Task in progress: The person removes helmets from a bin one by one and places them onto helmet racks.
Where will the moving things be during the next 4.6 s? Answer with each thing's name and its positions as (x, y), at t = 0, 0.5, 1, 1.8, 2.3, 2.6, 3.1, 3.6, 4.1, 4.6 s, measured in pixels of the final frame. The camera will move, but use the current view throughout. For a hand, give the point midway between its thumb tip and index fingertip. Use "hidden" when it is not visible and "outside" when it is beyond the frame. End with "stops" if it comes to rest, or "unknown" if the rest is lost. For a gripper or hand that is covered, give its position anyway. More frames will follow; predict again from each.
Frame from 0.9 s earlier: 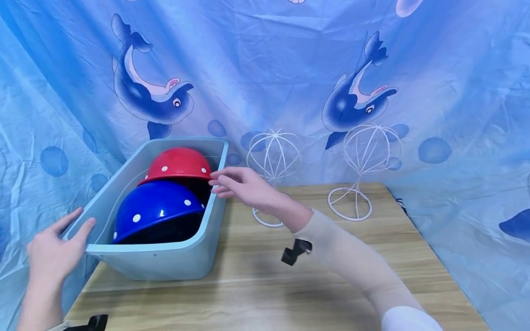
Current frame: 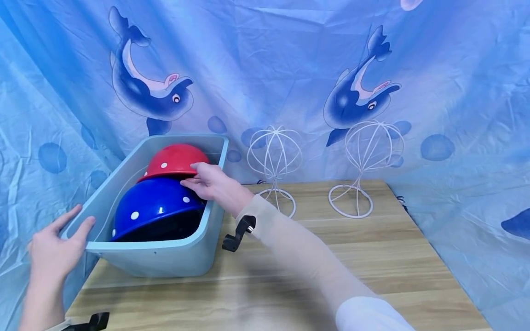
red hard hat: (177, 162) (177, 161) (176, 159) (181, 143) (195, 122) (221, 98) (251, 92) (301, 76) (359, 69) (393, 72)
right hand: (184, 167) (184, 169) (183, 167) (194, 163) (222, 154) (248, 143) (276, 138) (322, 126) (372, 121) (401, 122)

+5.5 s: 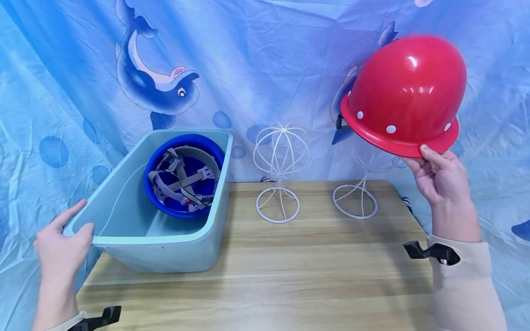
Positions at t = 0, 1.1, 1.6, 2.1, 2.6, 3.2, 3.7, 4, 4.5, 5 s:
red hard hat: (406, 96) (400, 112) (395, 122) (392, 133) (390, 142) (388, 143) stops
right hand: (425, 139) (419, 149) (414, 157) (410, 168) (408, 175) (404, 178) (402, 180) (402, 180) (399, 182) (393, 186)

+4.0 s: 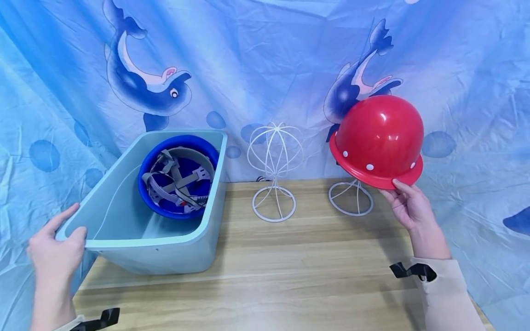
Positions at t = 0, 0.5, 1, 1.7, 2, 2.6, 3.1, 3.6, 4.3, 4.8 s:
left hand: (65, 218) (64, 218) (63, 218) (63, 217) (63, 217) (62, 217) (65, 216) (74, 212) (74, 208) (80, 211)
right hand: (395, 176) (393, 178) (387, 182) (355, 193) (337, 196) (309, 202) (295, 204) (279, 207) (260, 205) (260, 204)

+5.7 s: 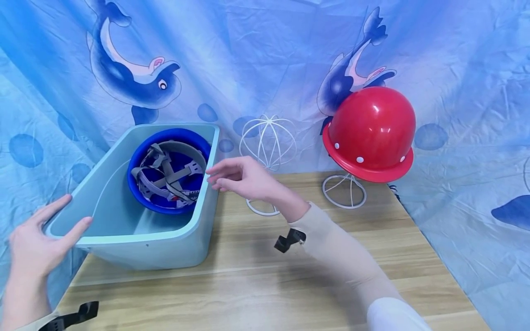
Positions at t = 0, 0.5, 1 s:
right hand: (207, 179) (178, 154) (178, 153)

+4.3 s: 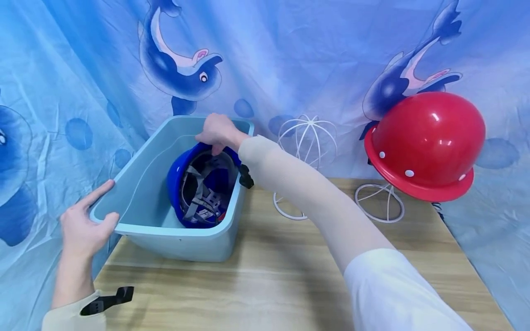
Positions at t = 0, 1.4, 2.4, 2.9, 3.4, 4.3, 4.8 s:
blue hard hat: (203, 186) (192, 156) (212, 104) (250, 78) (304, 65) (326, 93) (324, 110)
right hand: (195, 140) (214, 145) (247, 124) (282, 114) (315, 115) (318, 140) (316, 151)

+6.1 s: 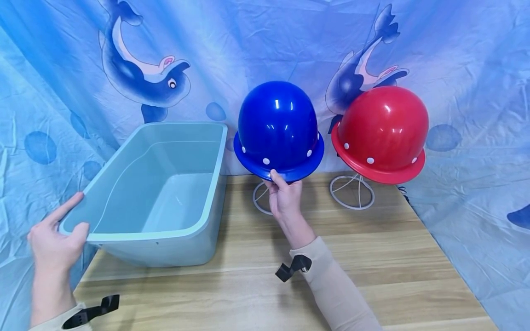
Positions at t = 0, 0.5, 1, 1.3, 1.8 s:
right hand: (274, 163) (274, 168) (275, 172) (281, 173) (275, 175)

